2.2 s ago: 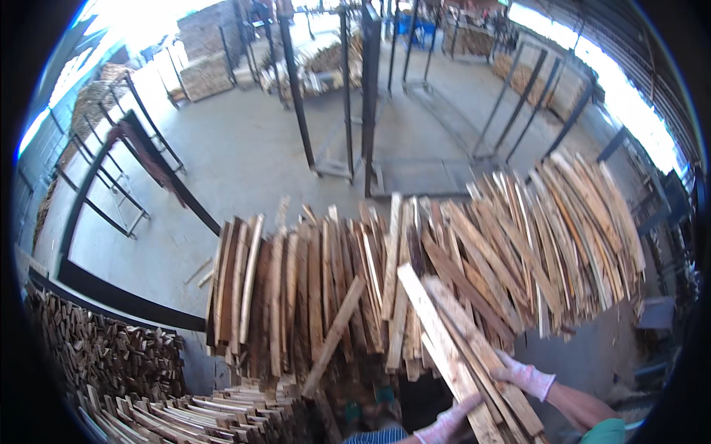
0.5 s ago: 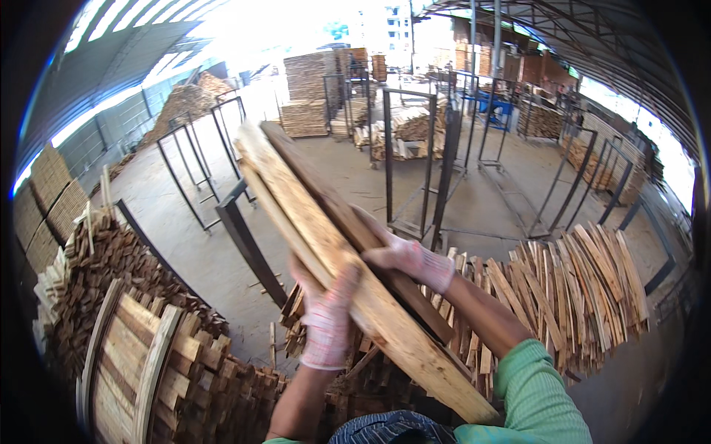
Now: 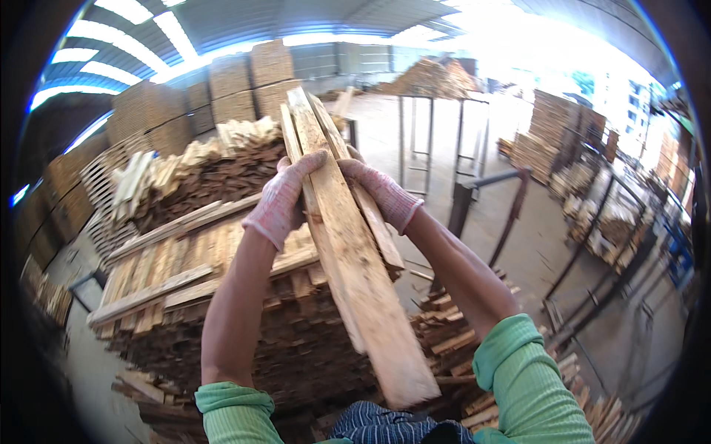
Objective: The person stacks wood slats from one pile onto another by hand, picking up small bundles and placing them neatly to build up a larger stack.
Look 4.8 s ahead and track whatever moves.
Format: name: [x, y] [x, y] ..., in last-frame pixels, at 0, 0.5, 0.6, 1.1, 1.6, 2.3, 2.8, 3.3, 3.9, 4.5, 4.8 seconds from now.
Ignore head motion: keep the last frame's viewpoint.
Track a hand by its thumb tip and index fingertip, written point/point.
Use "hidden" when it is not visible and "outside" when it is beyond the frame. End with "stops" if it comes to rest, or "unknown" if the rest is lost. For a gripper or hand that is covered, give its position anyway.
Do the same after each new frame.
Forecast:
bundle of wood slats: [344, 228] [276, 234] [282, 229] [263, 237] [247, 220] hidden hidden hidden hidden hidden hidden
bundle of wood slats: hidden hidden hidden hidden hidden [537, 407] [529, 406] [527, 410] [521, 400] [510, 403] [510, 404]
left hand: [321, 150]/[316, 155] [262, 236]/[246, 215] [247, 236]/[240, 211] [223, 208]/[228, 199] [302, 179]/[306, 165] [487, 382]/[485, 381] [509, 392]/[494, 384] [508, 414]/[496, 401] [500, 411]/[488, 404] [491, 416]/[481, 418] [495, 415]/[479, 423]
right hand: [337, 161]/[333, 145] [297, 223]/[302, 209] [295, 223]/[300, 208] [316, 332]/[301, 314] [298, 338]/[298, 322] [513, 443]/[517, 441] [538, 429]/[549, 428] [529, 420]/[531, 435] [508, 414]/[511, 432] [492, 421]/[506, 430] [507, 426]/[512, 430]

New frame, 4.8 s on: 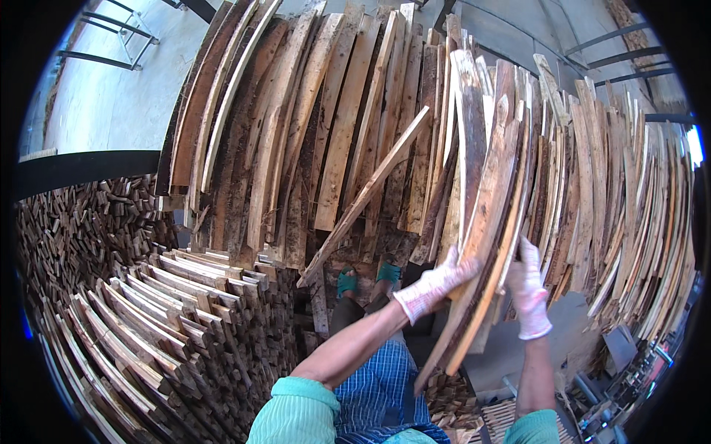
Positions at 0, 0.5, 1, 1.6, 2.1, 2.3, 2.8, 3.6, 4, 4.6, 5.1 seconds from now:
bundle of wood slats: [487, 211] [481, 222] [549, 376] [504, 330] hidden hidden hidden hidden hidden hidden hidden
left hand: [477, 259]/[456, 244] [487, 254]/[438, 223] [550, 387]/[515, 338] [505, 324]/[463, 298] unknown
right hand: [511, 250]/[518, 228] [512, 243]/[496, 233] [584, 382]/[572, 320] [523, 311]/[509, 265] unknown

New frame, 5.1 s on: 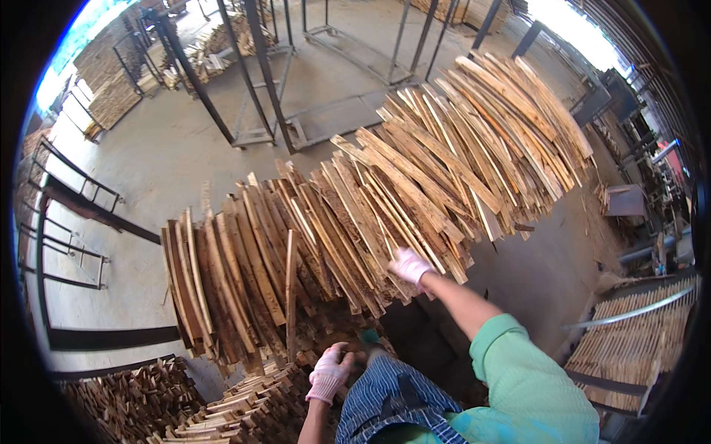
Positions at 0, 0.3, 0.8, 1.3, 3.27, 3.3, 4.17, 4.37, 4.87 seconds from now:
bundle of wood slats: [400, 211] [404, 216] [398, 223] [400, 224] [383, 290] [380, 289] [162, 316] hidden hidden
left hand: [349, 355]/[343, 347] [396, 311]/[397, 311] [413, 262]/[426, 267] [419, 261]/[428, 268] [372, 328]/[380, 330] [376, 326]/[380, 327] [289, 401]/[215, 373] outside unknown
right hand: [388, 263]/[392, 256] [426, 224]/[436, 201] [434, 253]/[446, 238] [442, 261]/[464, 257] [420, 300]/[420, 297] [415, 301]/[418, 295] [285, 303]/[265, 271] [148, 379]/[139, 344] unknown

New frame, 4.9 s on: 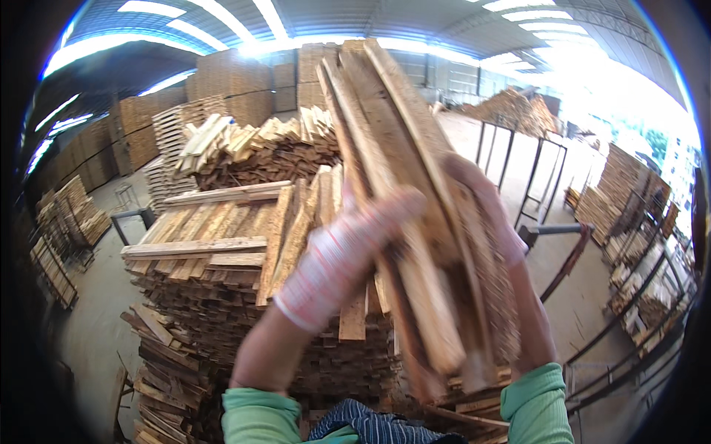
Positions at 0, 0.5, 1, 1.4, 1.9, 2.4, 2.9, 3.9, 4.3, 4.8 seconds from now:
bundle of wood slats: [417, 211] [348, 210] [376, 229] [377, 226] [498, 275] stops
single wood slat: [486, 420] [486, 420] [486, 420] [486, 420] [486, 420] [490, 419] [465, 412] hidden hidden hidden
left hand: [404, 203]/[403, 197] [311, 217]/[295, 199] [356, 192]/[339, 175] [360, 155]/[345, 128] [566, 288]/[582, 273] [486, 437]/[489, 427] [451, 413]/[464, 407] outside outside/[476, 436] outside
right hand: [467, 158]/[417, 156] [335, 187]/[357, 181] [405, 221]/[406, 218] [400, 217]/[403, 207] [453, 393]/[454, 392] outside outside outside outside outside

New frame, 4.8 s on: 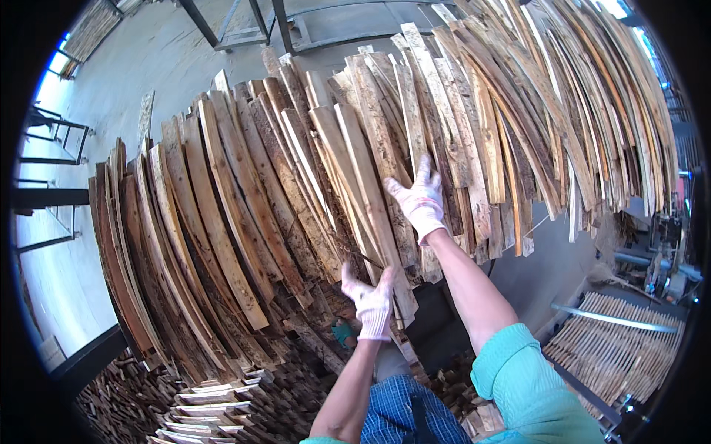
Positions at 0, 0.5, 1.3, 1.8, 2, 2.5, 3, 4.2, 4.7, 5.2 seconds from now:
bundle of wood slats: [361, 205] [369, 198] [347, 199] [354, 284] [357, 270] [319, 292] hidden hidden hidden hidden
left hand: [392, 270]/[339, 265] [388, 273]/[379, 275] [327, 262]/[345, 259] [335, 341]/[330, 326] [356, 341]/[344, 327] [335, 435]/[268, 378] unknown
right hand: [386, 180]/[430, 157] [398, 197]/[419, 164] [405, 213]/[385, 212] [428, 299]/[401, 301] [416, 283]/[402, 280] [414, 345]/[373, 323] unknown

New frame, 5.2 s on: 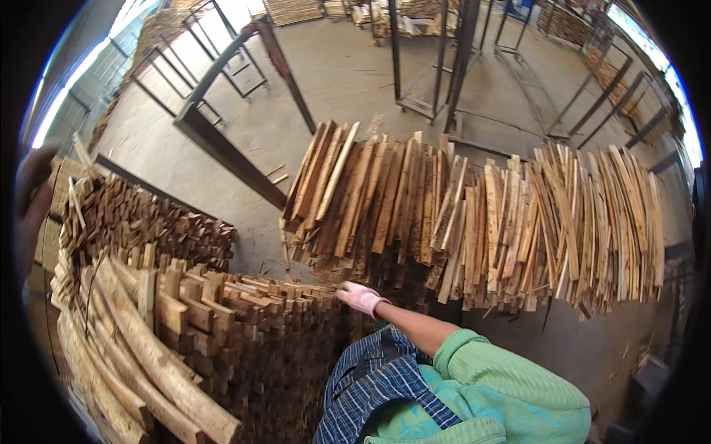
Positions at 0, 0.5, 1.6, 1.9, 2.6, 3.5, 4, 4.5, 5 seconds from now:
bundle of wood slats: [447, 211] [447, 211] [436, 218] [440, 210] [437, 238] [434, 262] [356, 192] hidden hidden
right hand: [341, 292]/[343, 287] [413, 298]/[416, 298] [424, 238]/[450, 233] [430, 235]/[451, 233] [430, 297]/[430, 281] [433, 292]/[436, 286] [399, 274]/[402, 216] unknown

